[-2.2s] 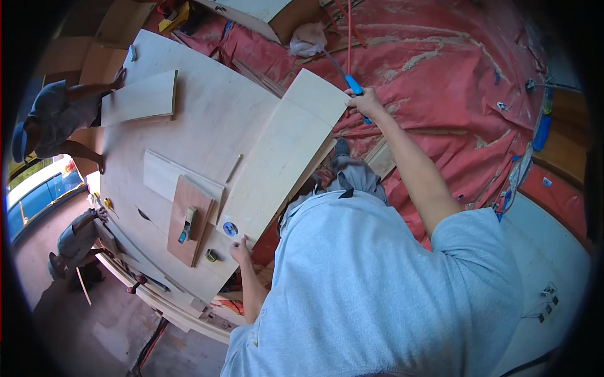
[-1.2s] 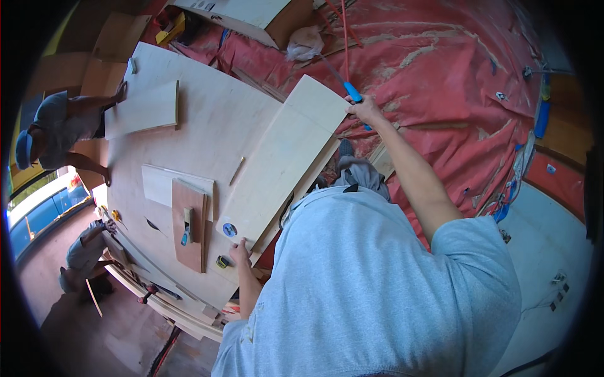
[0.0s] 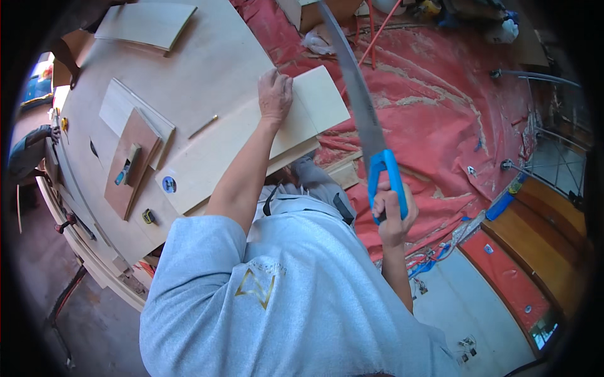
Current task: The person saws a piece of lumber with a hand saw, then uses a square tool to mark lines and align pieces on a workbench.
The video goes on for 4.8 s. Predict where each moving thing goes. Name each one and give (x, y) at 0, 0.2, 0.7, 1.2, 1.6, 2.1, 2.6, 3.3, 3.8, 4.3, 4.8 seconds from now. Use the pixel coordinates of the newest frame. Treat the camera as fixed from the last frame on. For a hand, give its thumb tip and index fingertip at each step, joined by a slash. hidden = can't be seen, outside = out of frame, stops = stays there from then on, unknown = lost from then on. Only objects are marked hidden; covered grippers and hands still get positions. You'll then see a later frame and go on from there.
hand saw with blue handle: (369, 127) (345, 137) (326, 134) (331, 146) (334, 148) (324, 133) (306, 100) (305, 99) (333, 148) (338, 151) (299, 89)
left hand: (290, 80)/(287, 78) (291, 80)/(287, 79) (287, 83)/(282, 82) (287, 83)/(282, 81) (288, 83)/(284, 82) (287, 83)/(283, 81) (290, 83)/(285, 80) (284, 106)/(271, 93) stops
right hand: (391, 191)/(381, 186) (367, 186)/(366, 188) (346, 178)/(347, 178) (350, 193)/(353, 191) (363, 207)/(363, 207) (344, 180)/(348, 181) (324, 136)/(329, 143) (318, 135)/(328, 150) (361, 218)/(367, 226) (366, 220)/(372, 226) (315, 122)/(320, 132)

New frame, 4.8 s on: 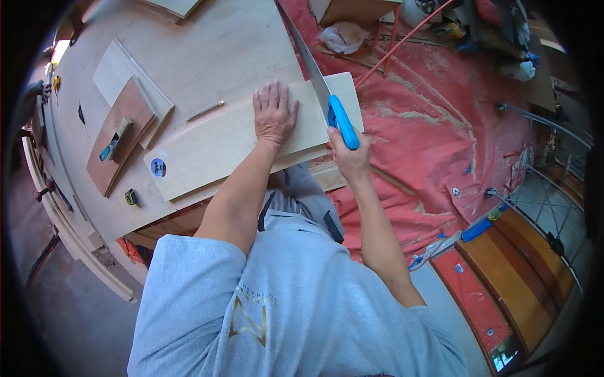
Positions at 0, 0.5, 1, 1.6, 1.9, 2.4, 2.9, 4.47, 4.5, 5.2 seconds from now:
hand saw with blue handle: (322, 90) (319, 85) (352, 174) (340, 140) (345, 160) (343, 151) (325, 83) (326, 108) (331, 121) (330, 114)
right hand: (332, 130)/(334, 141) (328, 122)/(332, 134) (368, 253)/(373, 263) (351, 196)/(354, 207) (358, 220)/(364, 233) (354, 210)/(357, 217) (331, 120)/(335, 133) (336, 150)/(341, 163) (338, 167)/(344, 180) (338, 159)/(341, 168)

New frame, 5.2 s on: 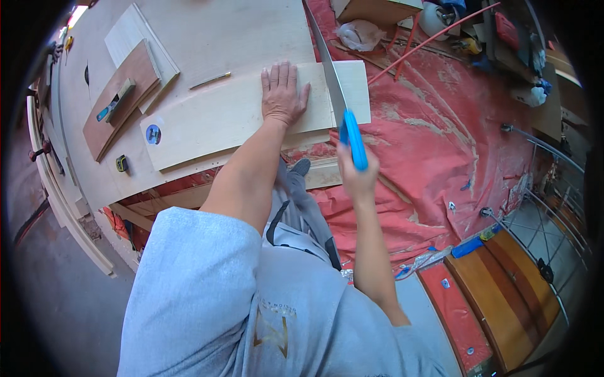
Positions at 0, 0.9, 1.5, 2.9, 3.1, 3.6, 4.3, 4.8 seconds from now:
hand saw with blue handle: (337, 99) (352, 165) (345, 127) (359, 170) (343, 113) (333, 67) (354, 178) (340, 98)
left hand: (307, 85)/(292, 65) (307, 88)/(291, 67) (307, 87)/(293, 66) (308, 100)/(294, 78) (310, 103)/(296, 81) (308, 96)/(296, 72) (315, 94)/(295, 71) (317, 93)/(296, 71)
right hand: (340, 147)/(342, 156) (357, 242)/(360, 253) (349, 183)/(351, 196) (366, 255)/(365, 261) (345, 161)/(347, 177) (332, 101)/(335, 113) (358, 255)/(359, 262) (340, 144)/(342, 156)

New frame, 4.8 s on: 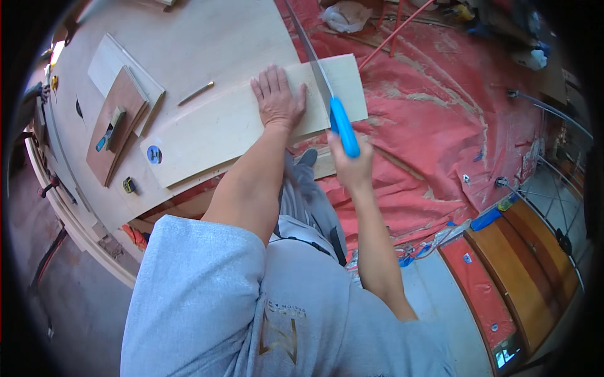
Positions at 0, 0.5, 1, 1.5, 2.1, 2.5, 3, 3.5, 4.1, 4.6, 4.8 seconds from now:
hand saw with blue handle: (325, 90) (332, 101) (352, 174) (340, 134) (323, 99) (339, 130) (350, 173) (333, 132) (316, 82) (326, 104) (326, 96)
long pale plywood board with blue sticker: (249, 118) (252, 121) (248, 124) (249, 121) (246, 122) (250, 123) (248, 124) (247, 114) (243, 108) (249, 108) (239, 105)
left hand: (303, 86)/(278, 68) (307, 88)/(282, 69) (300, 86)/(275, 69) (303, 84)/(277, 66) (301, 84)/(275, 67) (304, 86)/(278, 68) (299, 85)/(274, 67) (293, 84)/(269, 67) (287, 84)/(266, 65) (291, 82)/(267, 64) (277, 72)/(253, 57)
right hand: (333, 136)/(337, 148) (338, 147)/(343, 160) (367, 249)/(371, 264) (351, 192)/(354, 202) (335, 143)/(337, 153) (351, 185)/(355, 198) (364, 248)/(367, 263) (337, 182)/(339, 183) (313, 128)/(317, 127) (323, 155)/(329, 158) (323, 151)/(328, 151)

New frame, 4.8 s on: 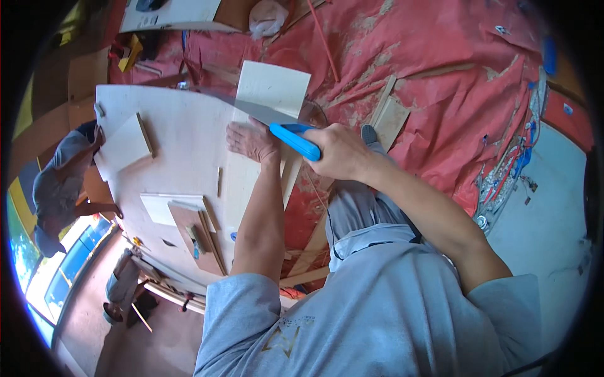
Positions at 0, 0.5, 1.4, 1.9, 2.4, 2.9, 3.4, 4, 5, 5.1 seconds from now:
hand saw with blue handle: (264, 115) (276, 115) (248, 113) (308, 138) (339, 151) (267, 116) (280, 111) (327, 130) (274, 110) (307, 123)
long pale plywood board with blue sticker: (253, 160) (257, 157) (254, 162) (253, 162) (255, 161) (255, 163) (267, 162) stops
left hand: (251, 118)/(229, 125) (266, 115)/(240, 121) (265, 122)/(239, 128) (267, 119)/(238, 125) (269, 115)/(237, 123) (269, 117)/(238, 124) (273, 106)/(242, 118) (271, 109)/(241, 121) stops
right hand: (308, 150)/(312, 146) (320, 152)/(323, 150) (283, 148)/(290, 147) (361, 199)/(363, 194) (408, 229)/(411, 224) (309, 150)/(315, 148) (319, 136)/(336, 138) (391, 180)/(405, 185) (307, 131)/(324, 131) (359, 157)/(376, 163)

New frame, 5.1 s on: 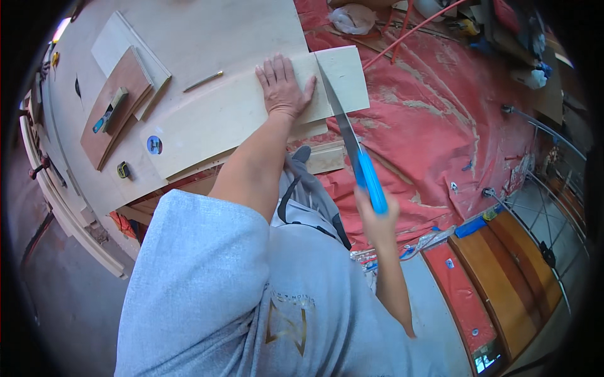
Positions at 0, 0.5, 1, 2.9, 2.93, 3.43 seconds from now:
hand saw with blue handle: (347, 133) (336, 76) (355, 154) (359, 181) (358, 187) (335, 113)
right hand: (358, 190)/(361, 202) (340, 106)/(348, 120) (368, 221)/(373, 232) (366, 248)/(369, 249) (367, 255)/(370, 256) (337, 159)/(342, 164)

